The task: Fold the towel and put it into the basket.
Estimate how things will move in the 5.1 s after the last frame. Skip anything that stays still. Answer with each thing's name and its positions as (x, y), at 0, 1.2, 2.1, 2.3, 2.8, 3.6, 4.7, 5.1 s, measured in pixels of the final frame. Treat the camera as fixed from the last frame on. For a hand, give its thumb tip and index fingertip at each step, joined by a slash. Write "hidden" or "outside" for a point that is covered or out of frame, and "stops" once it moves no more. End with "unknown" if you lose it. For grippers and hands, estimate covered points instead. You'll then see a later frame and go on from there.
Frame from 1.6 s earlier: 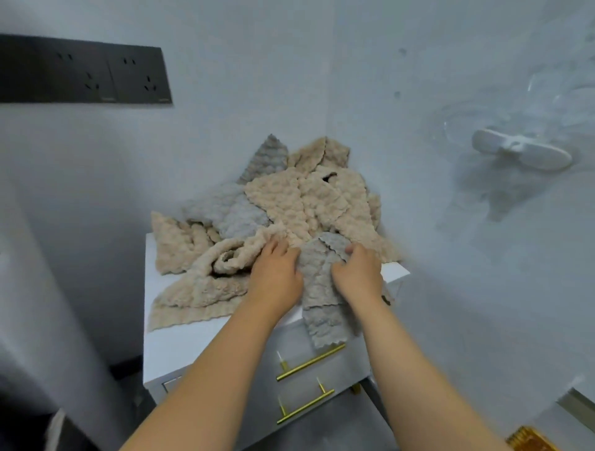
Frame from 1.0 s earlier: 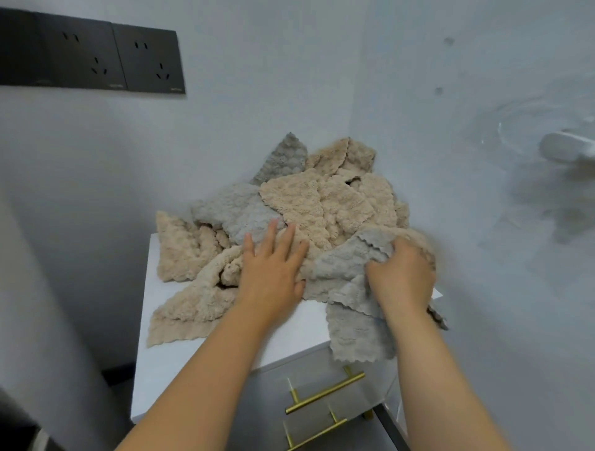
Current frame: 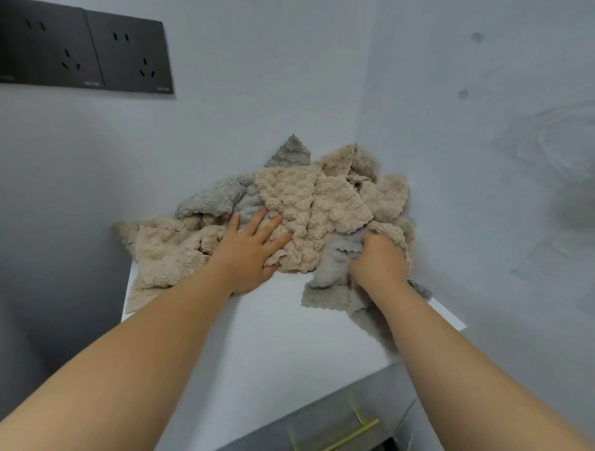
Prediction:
grey textured towel: (344, 281) (322, 353) (322, 350) (326, 343) (316, 339) (312, 335) (324, 350) (331, 347)
beige textured towel: (191, 260) (197, 294) stops
left hand: (281, 261)/(291, 227) (247, 265)/(216, 232) (321, 329)/(319, 295) (336, 344)/(329, 305) (402, 422)/(360, 354) (373, 367)/(368, 392) (279, 417)/(263, 397) (267, 314)/(261, 311)
right hand: (362, 255)/(358, 249) (423, 285)/(439, 267) (422, 321)/(433, 299) (421, 362)/(426, 354) (432, 352)/(441, 332) (435, 343)/(427, 332) (424, 324)/(426, 340) (433, 318)/(444, 341)

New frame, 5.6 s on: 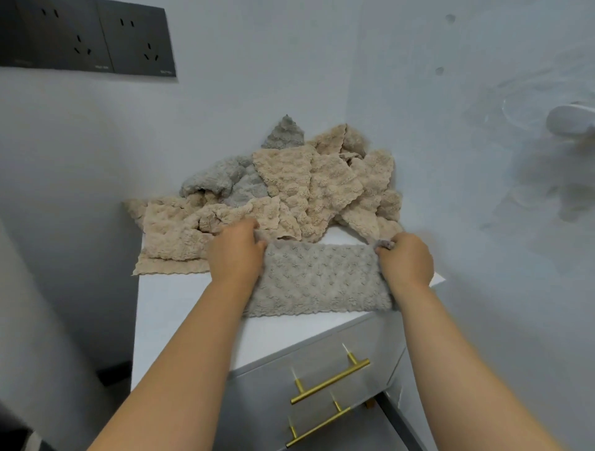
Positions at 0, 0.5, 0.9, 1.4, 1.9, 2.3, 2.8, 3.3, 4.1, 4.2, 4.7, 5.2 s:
grey textured towel: (319, 278) (335, 279) (332, 292) (321, 322) (319, 323) (324, 314) (323, 310) (325, 304) (322, 330) (323, 331) (321, 319) (322, 288)
left hand: (259, 235)/(253, 226) (323, 282)/(327, 255) (328, 300)/(320, 269) (319, 274)/(311, 267) (322, 249)/(290, 223) (303, 246)/(287, 253) (288, 241)/(283, 244) (281, 249)/(289, 241) (295, 257)/(273, 276) (308, 271)/(274, 279) (296, 280)/(274, 266) (274, 250)/(279, 242)
right hand: (384, 245)/(389, 254) (420, 263)/(431, 279) (393, 286)/(408, 299) (385, 264)/(384, 256) (352, 251)/(355, 241) (344, 232)/(345, 234) (338, 251)/(343, 243) (352, 249)/(352, 239) (345, 258)/(354, 276) (341, 278)/(353, 283) (339, 275)/(359, 259) (346, 253)/(346, 241)

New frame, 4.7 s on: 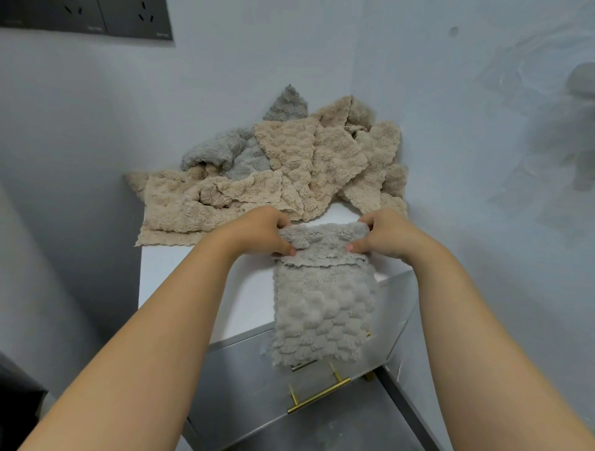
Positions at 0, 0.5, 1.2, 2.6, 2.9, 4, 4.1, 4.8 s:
grey textured towel: (323, 291) (324, 261) (327, 272) (327, 253) (327, 259) (472, 302) (490, 325) outside
left hand: (298, 253)/(276, 239) (277, 224)/(281, 215) (304, 245)/(289, 242) (311, 242)/(296, 241) (313, 264)/(310, 245) (453, 305)/(450, 297) (465, 329)/(465, 324) outside
right hand: (341, 249)/(362, 233) (349, 228)/(350, 215) (341, 249)/(346, 241) (340, 242)/(351, 248) (339, 258)/(340, 236) (479, 266)/(489, 259) (488, 286)/(496, 278) outside

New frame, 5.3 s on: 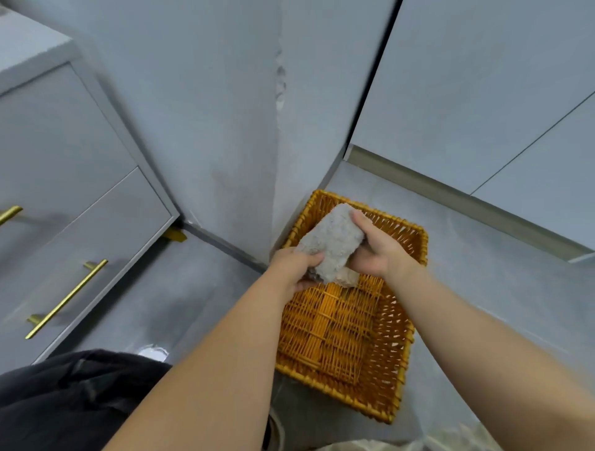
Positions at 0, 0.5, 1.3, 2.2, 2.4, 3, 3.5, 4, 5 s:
grey textured towel: (330, 242) (383, 264) (374, 264) (381, 268) (381, 268) (381, 268) hidden hidden hidden
left hand: (324, 257)/(319, 251) (303, 260)/(305, 245) (283, 260)/(282, 250) (277, 264)/(280, 267) (275, 265)/(277, 265) (67, 187)/(94, 180) outside outside outside
right hand: (344, 215)/(329, 223) (386, 240)/(390, 239) (376, 265)/(377, 258) (344, 264)/(346, 251) (321, 256)/(318, 249) (175, 193)/(164, 187) outside outside outside

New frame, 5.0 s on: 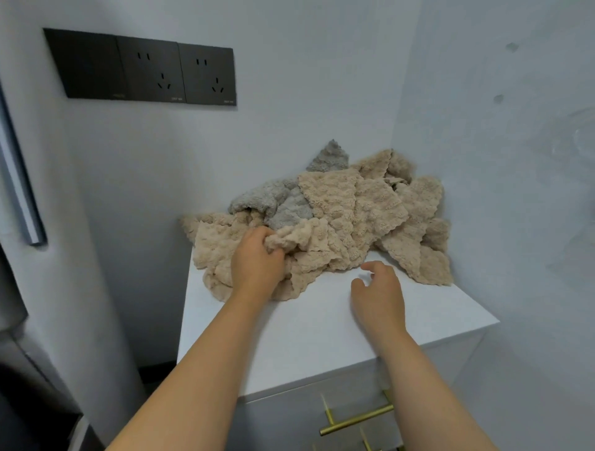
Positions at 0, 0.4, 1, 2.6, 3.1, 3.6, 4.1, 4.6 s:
beige textured towel: (270, 259) (323, 281) (336, 298) (323, 335) (325, 337) (330, 335) (336, 344) (321, 327)
left hand: (275, 244)/(279, 236) (323, 238)/(326, 233) (369, 256)/(338, 239) (317, 340)/(316, 309) (314, 319)/(307, 290) (356, 337)/(350, 307) (345, 335)/(343, 304) (373, 359)/(375, 357)
right hand: (360, 278)/(362, 262) (360, 265)/(369, 243) (391, 268)/(387, 254) (392, 302)/(379, 302) (395, 291)/(393, 275) (433, 361)/(431, 356) (440, 330)/(436, 318) (448, 339)/(433, 311)

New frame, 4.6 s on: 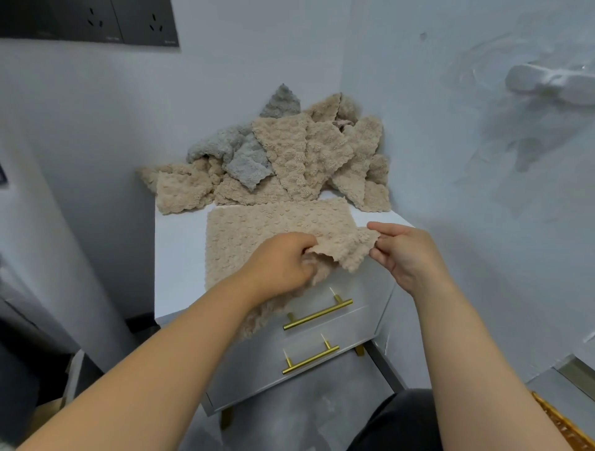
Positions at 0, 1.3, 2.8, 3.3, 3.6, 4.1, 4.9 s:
beige textured towel: (279, 251) (294, 243) (302, 244) (303, 249) (322, 279) (323, 261) (314, 247)
left hand: (318, 264)/(318, 261) (248, 251)/(239, 247) (282, 235)/(278, 214) (284, 235)/(265, 221) (281, 232)/(267, 247) (290, 220)/(280, 218) (268, 199)/(265, 196)
right hand: (376, 244)/(366, 225) (383, 222)/(377, 233) (370, 218)/(390, 233) (361, 247)/(375, 250) (364, 218)/(360, 211) (323, 197)/(327, 191) (325, 191)/(324, 198)

